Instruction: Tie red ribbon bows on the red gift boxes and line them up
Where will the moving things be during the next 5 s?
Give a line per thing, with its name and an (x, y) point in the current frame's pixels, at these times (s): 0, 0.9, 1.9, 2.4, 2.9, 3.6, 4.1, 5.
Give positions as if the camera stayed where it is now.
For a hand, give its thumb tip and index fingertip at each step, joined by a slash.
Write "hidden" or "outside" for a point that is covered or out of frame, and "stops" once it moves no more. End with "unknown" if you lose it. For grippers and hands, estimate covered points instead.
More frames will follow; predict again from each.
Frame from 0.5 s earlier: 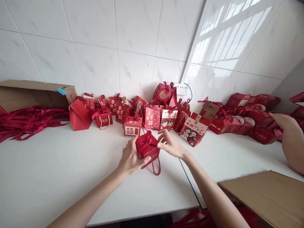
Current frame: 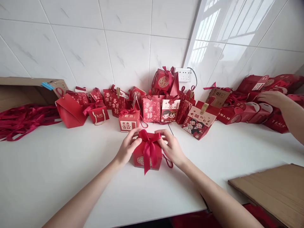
red gift box with red cord handles: (147, 153) (148, 154) (151, 178) (150, 178) (148, 167) (149, 154) (148, 151) (138, 190)
red satin ribbon: (149, 144) (150, 145) (155, 168) (154, 167) (149, 154) (151, 145) (154, 147) (145, 151)
left hand: (142, 137)/(143, 129) (144, 136)/(142, 136) (149, 156)/(151, 158) (148, 154)/(150, 153) (141, 141)/(137, 144) (138, 142)/(133, 145) (149, 156)/(154, 153) (118, 93)/(121, 105)
right hand: (158, 136)/(155, 136) (174, 155)/(175, 151) (158, 128)/(158, 128) (152, 123)/(153, 130) (150, 143)/(168, 148) (157, 133)/(168, 144) (155, 160)/(164, 167) (185, 90)/(184, 106)

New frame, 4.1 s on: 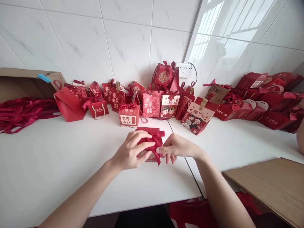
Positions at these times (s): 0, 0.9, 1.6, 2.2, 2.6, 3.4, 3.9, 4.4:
red gift box with red cord handles: (148, 144) (141, 175) (149, 199) (149, 199) (149, 199) (155, 205) (154, 199) (153, 193)
red satin ribbon: (154, 141) (146, 142) (148, 152) (148, 156) (148, 159) (151, 169) stops
left hand: (149, 149)/(154, 146) (121, 85)/(124, 97) (105, 110)/(110, 127) (138, 169)/(126, 170) (133, 159)/(126, 177) (136, 185)/(127, 182) (136, 179)/(125, 178) (134, 182)/(122, 185)
right hand: (155, 152)/(163, 159) (187, 83)/(184, 99) (198, 106)/(224, 124) (154, 156)/(163, 148) (157, 164)/(170, 164) (165, 167)/(170, 169) (172, 169)/(174, 168) (172, 168)/(176, 172)

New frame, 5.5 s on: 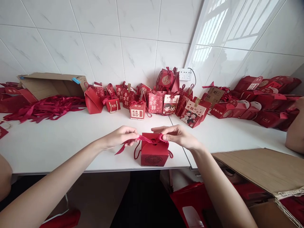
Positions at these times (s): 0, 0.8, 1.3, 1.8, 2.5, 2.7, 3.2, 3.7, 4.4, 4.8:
left hand: (141, 136)/(135, 142) (143, 138)/(144, 142) (156, 128)/(157, 130) (149, 138)/(148, 142) (154, 135)/(155, 143) (153, 133)/(155, 142) (147, 133)/(148, 141) (148, 138)/(144, 143) (145, 146)/(141, 148) (144, 141)/(140, 147)
right hand: (161, 137)/(160, 140) (153, 137)/(153, 132) (153, 140)/(155, 135) (154, 136)/(159, 135) (157, 136)/(158, 138) (158, 139)/(158, 139) (163, 139)/(159, 140) (163, 137)/(170, 151) (158, 139)/(163, 147) (159, 142)/(164, 147)

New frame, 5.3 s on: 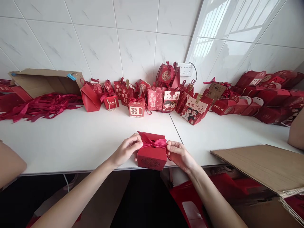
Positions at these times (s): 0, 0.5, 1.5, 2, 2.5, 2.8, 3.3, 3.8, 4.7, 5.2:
red gift box with red cord handles: (152, 152) (156, 158) (156, 155) (155, 155) (154, 155) (153, 154) (153, 153) (153, 153) (140, 145) (138, 146)
red satin ribbon: (153, 143) (154, 147) (158, 142) (156, 142) (155, 143) (153, 143) (152, 142) (153, 142) (140, 137) (138, 138)
left hand: (144, 143)/(137, 150) (145, 147)/(141, 151) (145, 149)/(160, 146) (145, 149)/(159, 149) (146, 146)/(156, 139) (142, 141)/(139, 140) (143, 142)/(135, 152) (142, 144)/(135, 153) (125, 136)/(126, 134) (124, 137)/(122, 133)
right hand: (167, 146)/(170, 151) (145, 138)/(148, 139) (157, 129)/(161, 131) (154, 129)/(154, 132) (163, 139)/(173, 155) (167, 139)/(171, 153) (163, 143)/(170, 153) (166, 144)/(170, 153) (166, 144)/(164, 141) (153, 162)/(155, 143)

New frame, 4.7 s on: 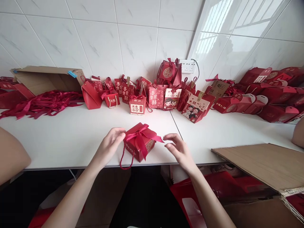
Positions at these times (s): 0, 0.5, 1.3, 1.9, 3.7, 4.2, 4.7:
red gift box with red cord handles: (140, 142) (138, 142) (146, 148) (160, 156) (283, 213) (271, 200) hidden
red satin ribbon: (140, 134) (138, 135) (146, 148) (159, 159) (292, 211) (276, 195) hidden
left hand: (125, 133)/(126, 131) (125, 133)/(123, 130) (135, 142)/(134, 144) (140, 150)/(143, 149) unknown
right hand: (166, 141)/(165, 138) (153, 159)/(156, 140) (150, 164)/(162, 131) (161, 174)/(185, 139) outside (268, 212)/(296, 208) unknown

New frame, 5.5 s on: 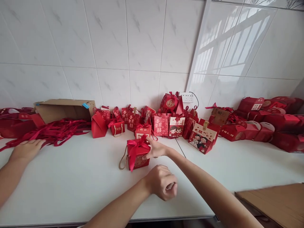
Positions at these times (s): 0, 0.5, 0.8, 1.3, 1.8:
red gift box with bow and gold cord: (138, 154) (160, 146) (160, 149) (164, 149) (163, 149)
left hand: (173, 185)/(175, 189) (152, 139)/(149, 138) (154, 145)/(149, 146) (154, 146)/(150, 151) (154, 143)/(152, 138)
right hand: (143, 160)/(142, 143) (163, 159)/(163, 139) (166, 149)/(165, 147) (170, 144)/(169, 153) (164, 162)/(167, 136)

